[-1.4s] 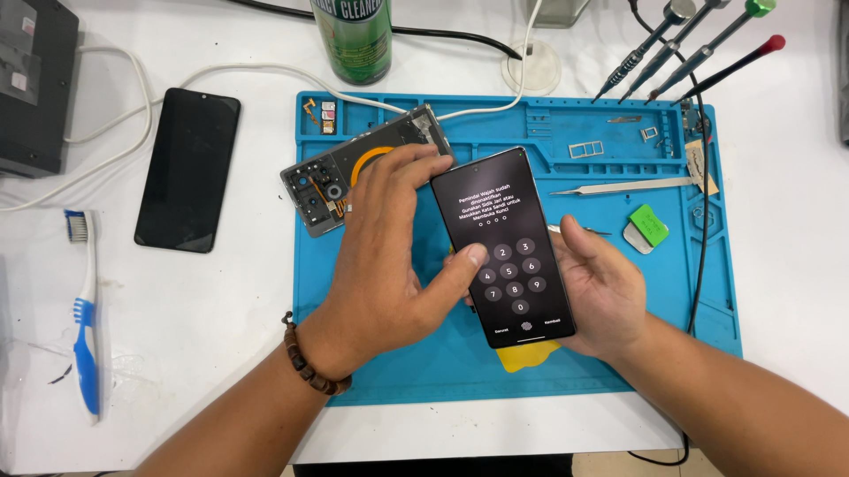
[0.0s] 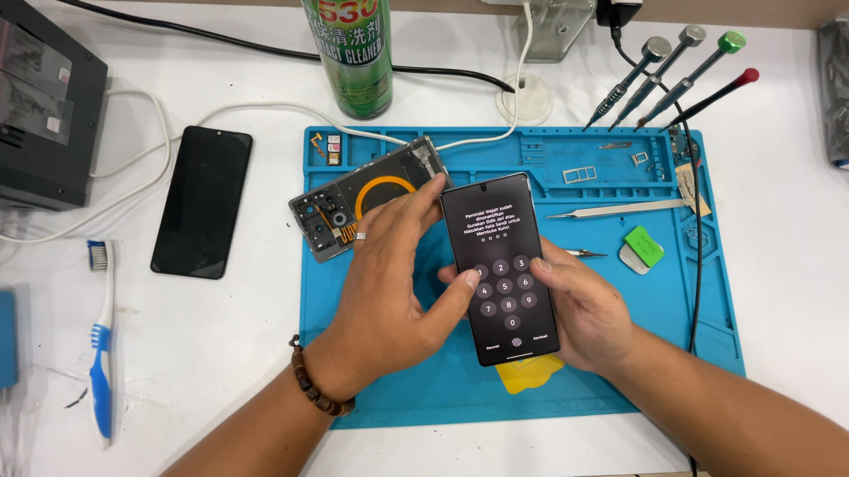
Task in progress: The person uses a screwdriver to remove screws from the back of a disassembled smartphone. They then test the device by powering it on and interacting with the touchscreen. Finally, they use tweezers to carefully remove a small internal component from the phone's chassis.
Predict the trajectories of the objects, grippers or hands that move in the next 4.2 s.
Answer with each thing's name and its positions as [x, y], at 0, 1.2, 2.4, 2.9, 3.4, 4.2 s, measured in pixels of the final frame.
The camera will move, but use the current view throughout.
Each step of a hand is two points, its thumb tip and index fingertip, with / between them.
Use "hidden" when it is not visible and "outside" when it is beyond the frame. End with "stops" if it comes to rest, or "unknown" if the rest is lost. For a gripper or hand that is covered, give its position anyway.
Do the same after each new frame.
left hand: [473, 282]/[445, 188] [484, 288]/[457, 195] [473, 278]/[443, 184] [469, 276]/[439, 185] [484, 307]/[444, 184] [481, 310]/[442, 183]
right hand: [533, 269]/[478, 242] [508, 284]/[482, 255] [527, 330]/[496, 224] [522, 327]/[495, 214] [517, 325]/[496, 211] [514, 328]/[495, 213]

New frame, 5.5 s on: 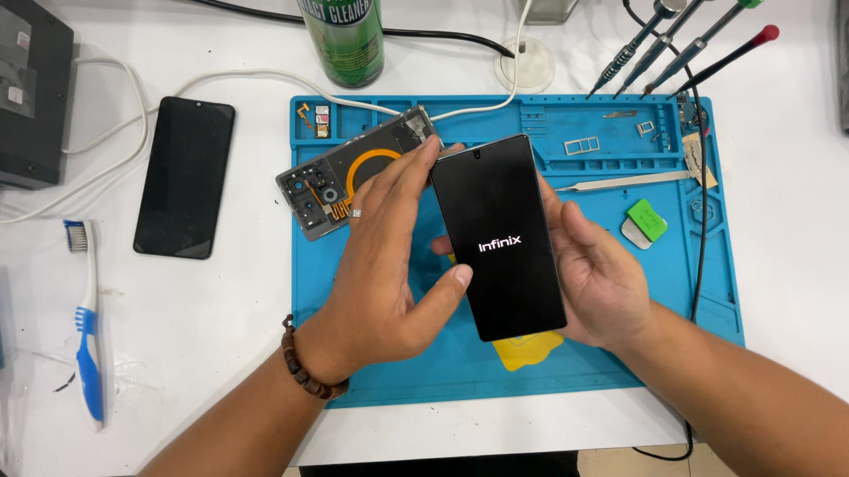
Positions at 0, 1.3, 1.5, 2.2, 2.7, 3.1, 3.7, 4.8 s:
smartphone with its back cover removed: [499, 238] [479, 326] [483, 322] [494, 318] [483, 312] stops
left hand: [463, 275]/[434, 156] [457, 380]/[459, 282] [465, 371]/[462, 281] [506, 380]/[508, 305] [540, 360]/[544, 305] [537, 360]/[539, 307] [539, 364]/[538, 295] [538, 362]/[544, 299]
right hand: [571, 213]/[507, 179] [640, 312]/[643, 256] [656, 310]/[629, 249] [648, 257]/[583, 205] [672, 241]/[584, 203] [657, 231]/[577, 201] [675, 247]/[577, 202] [688, 222]/[614, 189]

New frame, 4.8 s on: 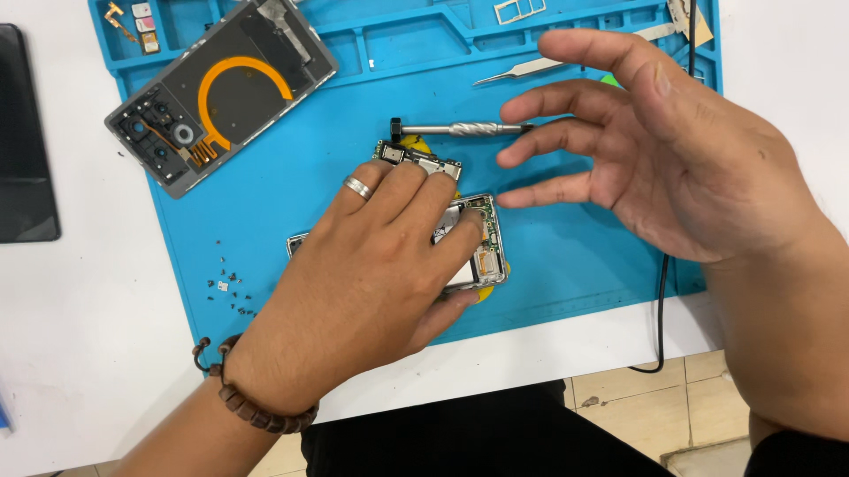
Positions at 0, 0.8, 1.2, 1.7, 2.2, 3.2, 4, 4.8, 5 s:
left hand: [475, 301]/[469, 228] [477, 291]/[471, 230] [477, 287]/[464, 234] [469, 259]/[494, 232] [472, 296]/[493, 232] [474, 257]/[470, 235] [477, 275]/[459, 236] [477, 297]/[470, 225] [481, 299]/[466, 217]
right hand: [640, 93]/[545, 59] [630, 105]/[512, 92] [611, 93]/[508, 87] [600, 101]/[503, 96] [623, 101]/[543, 68] [535, 188]/[500, 130] [555, 170]/[521, 95] [584, 150]/[532, 78] [596, 138]/[534, 77]

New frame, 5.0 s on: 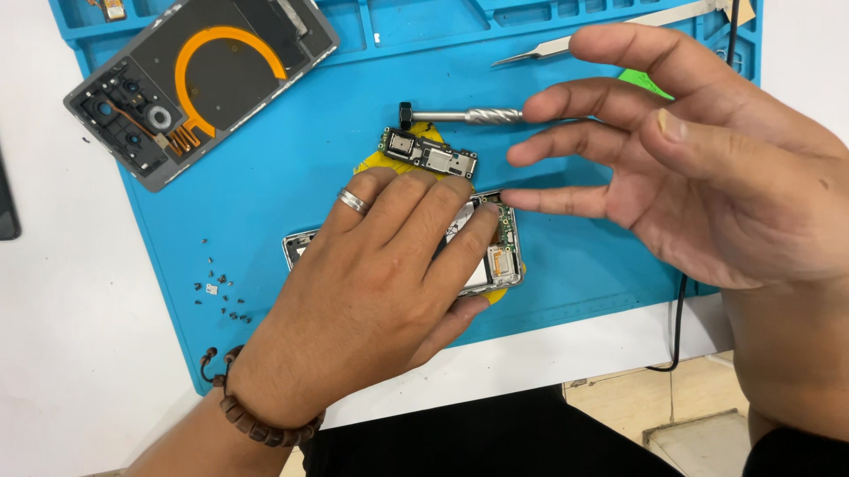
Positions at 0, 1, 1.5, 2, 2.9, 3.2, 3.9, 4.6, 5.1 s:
metal tweezers: [597, 30] [597, 30] [597, 30] [597, 30] [595, 123] [582, 272] [640, 309] [622, 306] [639, 293]
green and metal pry tool: [641, 83] [641, 83] [630, 102] [643, 86] stops
left hand: [499, 305]/[488, 217] [497, 306]/[458, 216] [491, 310]/[459, 213] [492, 312]/[462, 211] [472, 270]/[445, 160] [492, 292]/[484, 283] [491, 246]/[488, 207] [495, 245]/[487, 200] [496, 243]/[489, 198]
right hand: [654, 135]/[575, 58] [524, 195]/[520, 192] [623, 62]/outside [637, 134]/[661, 56] [678, 121]/[691, 94] [623, 285]/[650, 236] [580, 274]/[568, 261] [554, 264]/[548, 253] [570, 264]/[556, 246]

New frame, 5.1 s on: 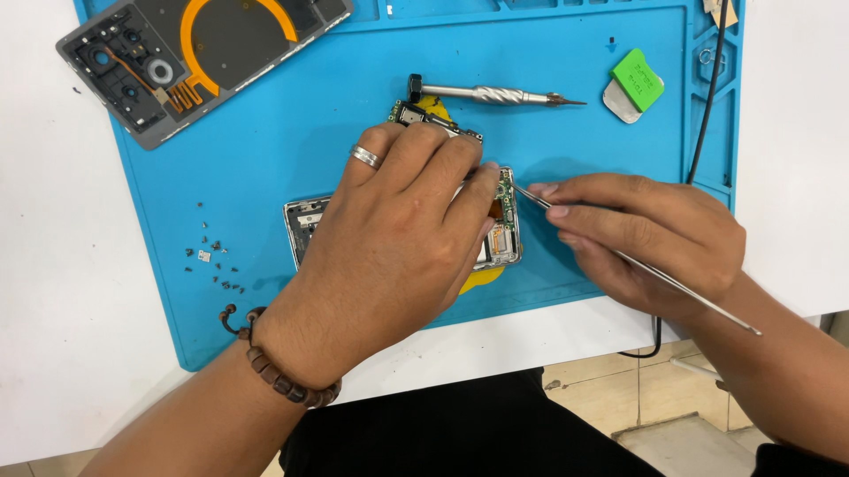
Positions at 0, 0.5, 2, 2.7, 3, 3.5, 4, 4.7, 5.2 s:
metal tweezers: [634, 261] [617, 275] [645, 210] [741, 144] [610, 307] [565, 290] [568, 295] [526, 292] [534, 294]
left hand: [494, 218]/[489, 172] [489, 206]/[486, 178] [512, 172]/[481, 173] [493, 241]/[471, 180] [497, 277]/[479, 187] [499, 280]/[477, 190] [499, 280]/[478, 192] [495, 277]/[481, 188] [486, 260]/[488, 195]
right hand: [565, 240]/[552, 222] [557, 243]/[547, 227] [606, 190]/[605, 180] [666, 148]/[658, 133] [550, 274]/[548, 258] [541, 273]/[519, 256] [544, 272]/[523, 254] [494, 285]/[493, 252] [502, 271]/[496, 258]

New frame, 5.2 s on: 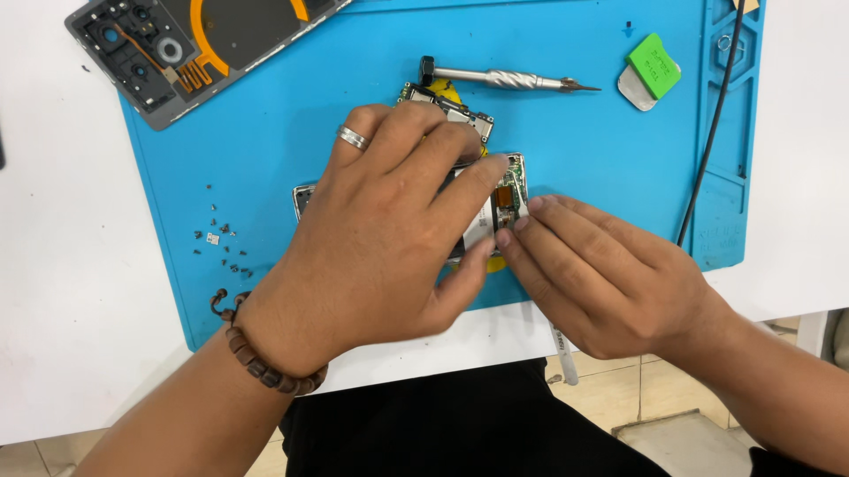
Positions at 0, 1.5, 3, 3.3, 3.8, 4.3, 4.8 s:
smartphone with its back cover removed: [411, 217] [426, 210] stops
metal tweezers: [545, 278] [661, 271] [678, 227] [673, 231] [662, 307] [607, 322] [592, 320]
left hand: [497, 243]/[501, 177] [500, 175]/[522, 167] [500, 263]/[498, 187] [500, 263]/[499, 187] [502, 219]/[519, 207] [510, 223]/[523, 208] [511, 229]/[518, 211]
right hand: [513, 255]/[507, 242] [604, 249]/[593, 210] [593, 201]/[602, 187] [597, 202]/[597, 191] [594, 274]/[597, 259] [581, 301]/[554, 273] [560, 304]/[541, 279]

